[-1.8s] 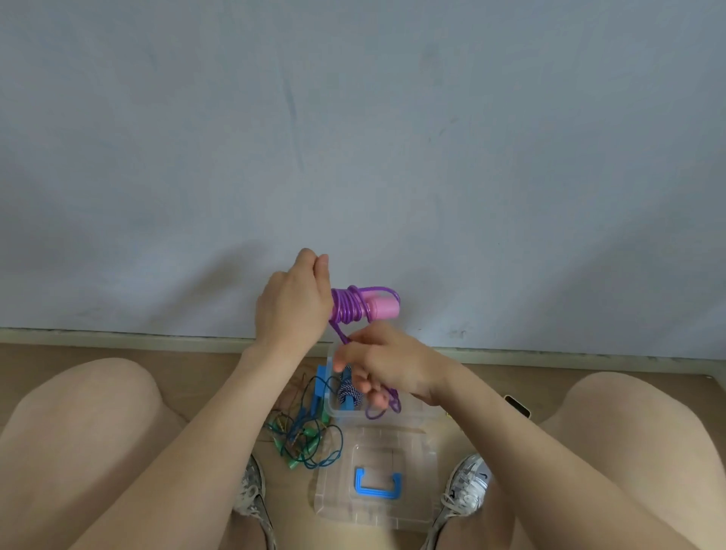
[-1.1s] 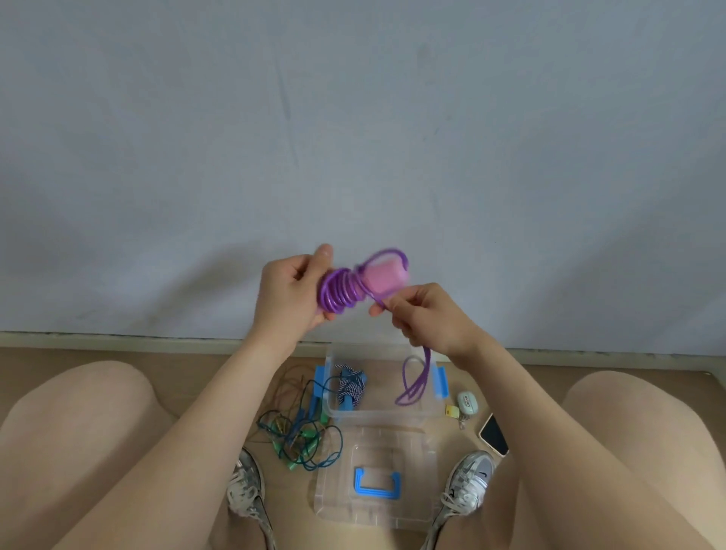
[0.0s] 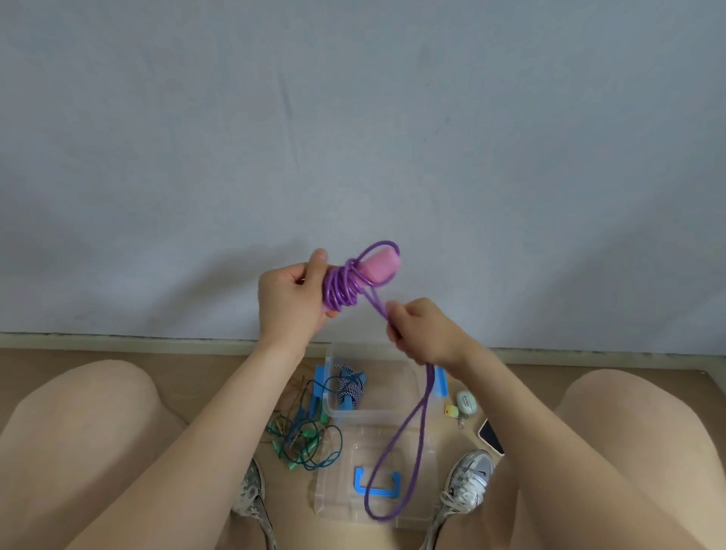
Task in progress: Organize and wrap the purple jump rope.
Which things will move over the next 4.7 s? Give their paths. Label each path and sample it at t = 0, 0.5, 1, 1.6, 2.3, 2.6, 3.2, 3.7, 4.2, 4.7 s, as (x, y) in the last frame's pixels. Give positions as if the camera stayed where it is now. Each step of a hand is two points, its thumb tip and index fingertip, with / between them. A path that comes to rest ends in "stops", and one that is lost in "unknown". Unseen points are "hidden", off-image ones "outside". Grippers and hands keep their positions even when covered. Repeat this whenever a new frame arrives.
purple jump rope with pink handles: (349, 284) (357, 341) (379, 302) (391, 325) (350, 300) (356, 302) (352, 296) (365, 301) stops
left hand: (323, 252)/(342, 281) (356, 300)/(339, 337) (354, 282)/(386, 302) (405, 342)/(395, 299) (379, 327)/(354, 279) (381, 323)/(374, 279) (369, 311)/(365, 279) (380, 318)/(373, 283) (381, 323)/(387, 260) (394, 318)/(381, 289)
right hand: (390, 306)/(396, 341) (384, 335)/(394, 320) (411, 262)/(389, 288) (420, 267)/(397, 312) (405, 320)/(371, 316) (371, 301)/(377, 307) (370, 290)/(365, 261) (380, 284)/(381, 294) (373, 288)/(370, 289) (375, 298)/(371, 289)

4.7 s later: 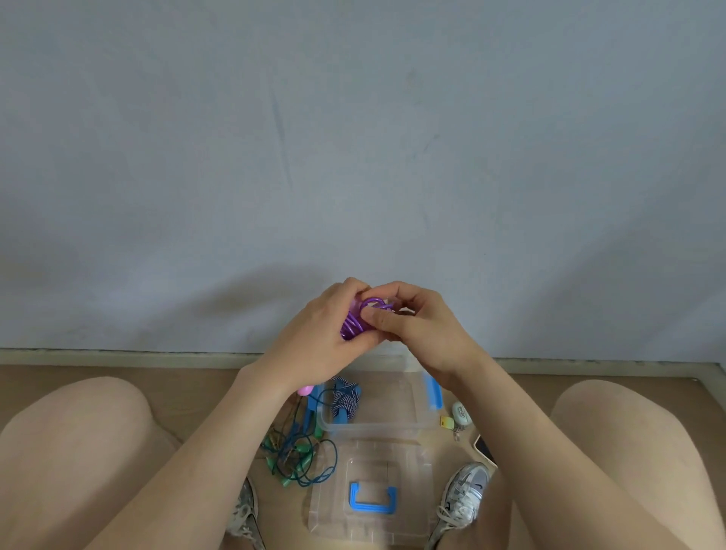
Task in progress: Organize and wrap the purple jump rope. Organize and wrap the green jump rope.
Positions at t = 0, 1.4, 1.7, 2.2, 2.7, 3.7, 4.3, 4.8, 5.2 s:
purple jump rope with pink handles: (358, 320) (365, 386) (364, 374) (354, 391) (364, 363) (369, 385) (371, 392) stops
blue-corded jump rope with green handles: (298, 456) (298, 456) (298, 456) (298, 456) (298, 456) (298, 456) (309, 451) (300, 429) (277, 438)
left hand: (385, 332)/(372, 302) (396, 352)/(400, 374) (394, 308)/(405, 344) (377, 337)/(383, 363) (371, 344)/(374, 328) (281, 424)/(285, 411) (314, 427)/(323, 412) (286, 389)/(296, 392) (293, 374)/(294, 380)
right hand: (366, 311)/(363, 302) (378, 293)/(374, 298) (384, 287)/(377, 294) (361, 318)/(356, 320) (381, 308)/(383, 311) (366, 390)/(369, 379) (367, 423)/(362, 427) (340, 409)/(329, 408) (296, 463)/(289, 406)

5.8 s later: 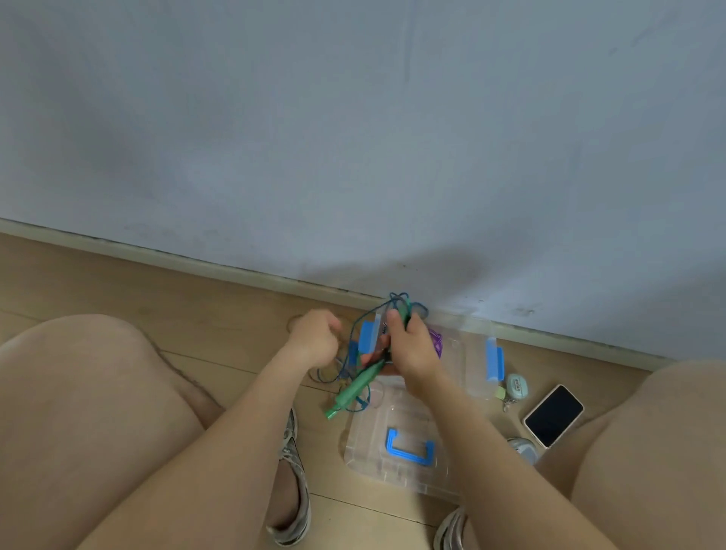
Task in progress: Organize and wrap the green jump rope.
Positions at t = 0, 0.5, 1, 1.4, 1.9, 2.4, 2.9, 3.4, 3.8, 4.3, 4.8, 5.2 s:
blue-corded jump rope with green handles: (361, 369) (376, 360) (378, 392) (370, 411) (403, 394) (411, 397) (412, 411) (400, 425) (395, 439) (382, 464) stops
pink-corded jump rope with green handles: hidden hidden (384, 357) (343, 369) (354, 376) (464, 302) (439, 388) (429, 256) (478, 331) (439, 300) (447, 332) (405, 296)
yellow-corded jump rope with blue handles: hidden hidden (315, 367) (315, 373) (341, 370) (348, 386) (370, 399) (351, 410) (356, 419) stops
left hand: (323, 340)/(337, 326) (341, 348)/(349, 360) (364, 320)/(374, 339) (378, 328)/(370, 336) (391, 320)/(409, 318) (395, 318)/(400, 321) (404, 326)/(407, 331) (398, 322)/(388, 346) (389, 338)/(382, 340) (399, 397)/(397, 391) (364, 300)/(363, 322) (417, 267)/(424, 287)
right hand: (388, 313)/(386, 326) (423, 332)/(419, 329) (396, 395)/(390, 402) (394, 341)/(392, 314) (440, 282)/(427, 289) (559, 235)/(519, 227) (429, 318)/(420, 323) (507, 255)/(478, 250) (521, 243)/(513, 274) (580, 205)/(612, 249) (473, 308)/(479, 279) (384, 393)/(381, 336)

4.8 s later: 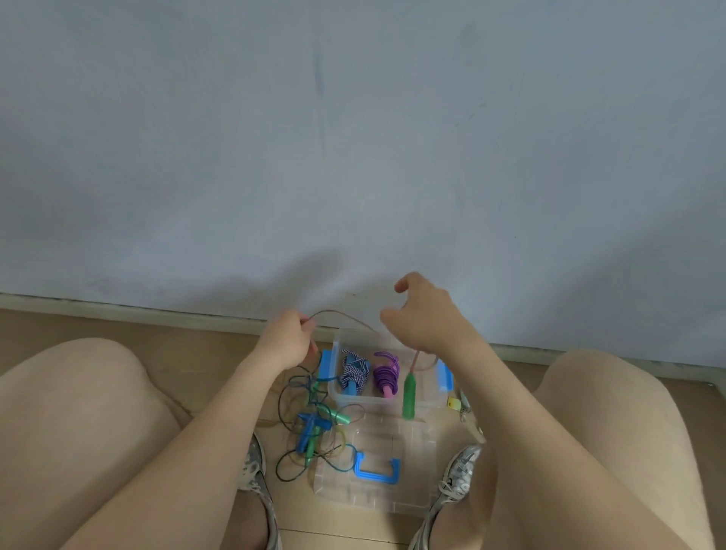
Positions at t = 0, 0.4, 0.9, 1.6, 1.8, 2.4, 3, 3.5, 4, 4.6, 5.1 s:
blue-corded jump rope with green handles: (310, 429) (310, 429) (310, 429) (310, 429) (310, 429) (310, 429) (319, 418) (321, 417) (324, 416) (319, 401) (307, 407)
pink-corded jump rope with green handles: (391, 346) (348, 317) (351, 315) (376, 318) (373, 321) (353, 311) (370, 293) (390, 305) (427, 323) (384, 364) (367, 370)
yellow-corded jump rope with blue handles: (311, 428) (311, 428) (311, 428) (311, 428) (311, 428) (313, 401) (349, 364) (354, 366) (331, 365) (333, 361) (319, 359)
left hand: (311, 322)/(312, 341) (343, 285)/(351, 300) (309, 316)/(332, 306) (324, 320)/(328, 332) (327, 285)/(346, 298) (311, 252)/(328, 253) (322, 370)/(319, 383) (311, 370)/(327, 361) (336, 328)/(348, 345) (347, 329)/(349, 323) (345, 335)/(355, 315)
right hand: (390, 313)/(397, 291) (323, 390)/(324, 348) (365, 263)/(356, 293) (415, 277)/(418, 263) (385, 331)/(399, 339) (344, 303)/(335, 323) (433, 232)/(406, 245) (456, 249)/(435, 252) (458, 258)/(431, 270) (350, 341)/(356, 310) (363, 329)/(352, 339)

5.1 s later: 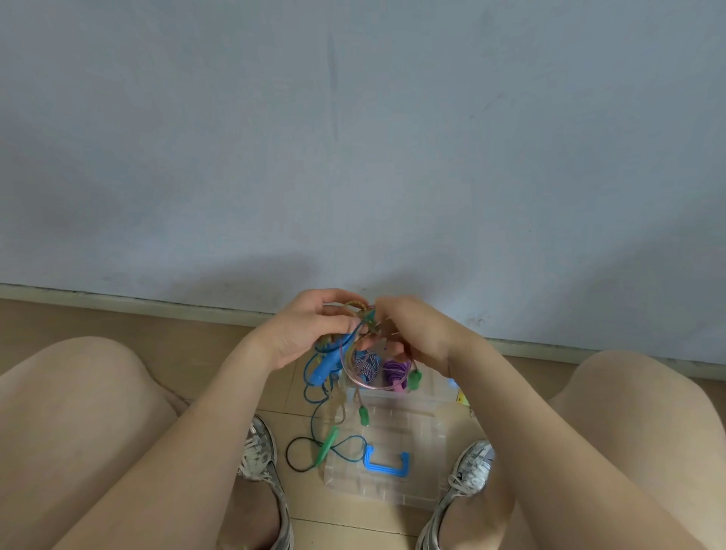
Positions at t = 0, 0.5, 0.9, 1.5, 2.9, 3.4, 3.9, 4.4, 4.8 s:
blue-corded jump rope with green handles: (323, 397) (330, 404) (326, 403) (333, 399) (335, 416) stops
pink-corded jump rope with green handles: (380, 363) (371, 351) (381, 368) (367, 339) (393, 398) (395, 365) (397, 393) (398, 382) (384, 336)
yellow-corded jump rope with blue handles: (331, 352) (324, 349) (324, 353) (322, 357) (334, 335) (329, 348) (337, 339) (320, 347) (319, 346)
left hand: (358, 328)/(367, 309) (353, 322)/(359, 315) (359, 332)/(363, 323) (348, 320)/(349, 327) (332, 308)/(346, 308) (339, 303)/(333, 320) (352, 286)/(347, 303) (350, 304)/(334, 291) (329, 302)/(335, 300)
right hand: (376, 322)/(364, 332) (395, 329)/(386, 323) (362, 324)/(389, 351) (371, 303)/(376, 321) (371, 355)/(371, 373) (381, 313)/(402, 332) (381, 326)/(375, 333) (388, 345)/(402, 358) (387, 290)/(380, 303)

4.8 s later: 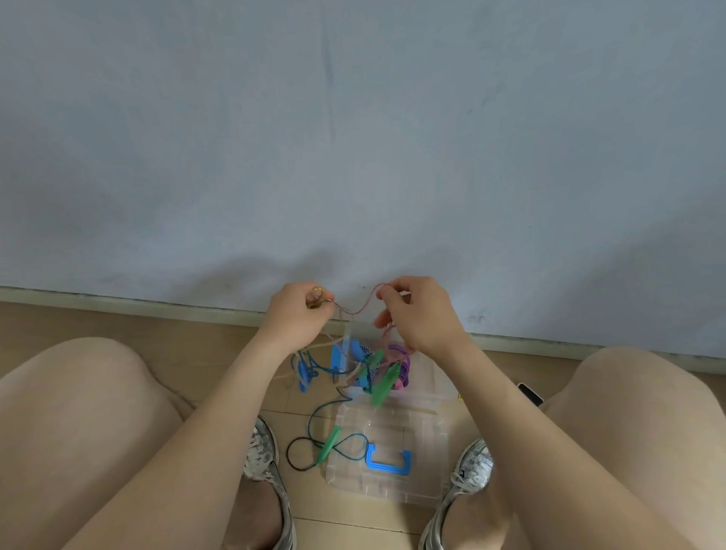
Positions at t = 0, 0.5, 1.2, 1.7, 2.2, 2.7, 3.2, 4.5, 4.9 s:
blue-corded jump rope with green handles: (332, 411) (327, 415) (335, 399) (334, 390) (327, 404) (330, 424) (332, 433) (335, 431) (338, 420)
pink-corded jump rope with green handles: (383, 335) (422, 398) (379, 285) (415, 350) (426, 385) (428, 382) (422, 387) (424, 389) (420, 400)
yellow-corded jump rope with blue handles: (319, 346) (306, 364) (308, 334) (323, 319) (329, 370) (333, 365) (366, 394) (362, 395) (344, 373)
left hand: (328, 301)/(334, 299) (286, 297)/(299, 310) (290, 325)/(306, 325) (312, 304)/(323, 289) (343, 326)/(348, 317) (325, 312)/(322, 328) (347, 324)/(343, 335) (344, 373)/(317, 358) (343, 318)/(335, 330)
right hand: (386, 288)/(379, 302) (421, 371)/(401, 370) (415, 250)/(419, 282) (404, 265)/(415, 279) (400, 352)/(408, 366) (375, 341)/(376, 350) (391, 339)/(369, 350) (395, 332)/(402, 351) (377, 359)/(389, 376)

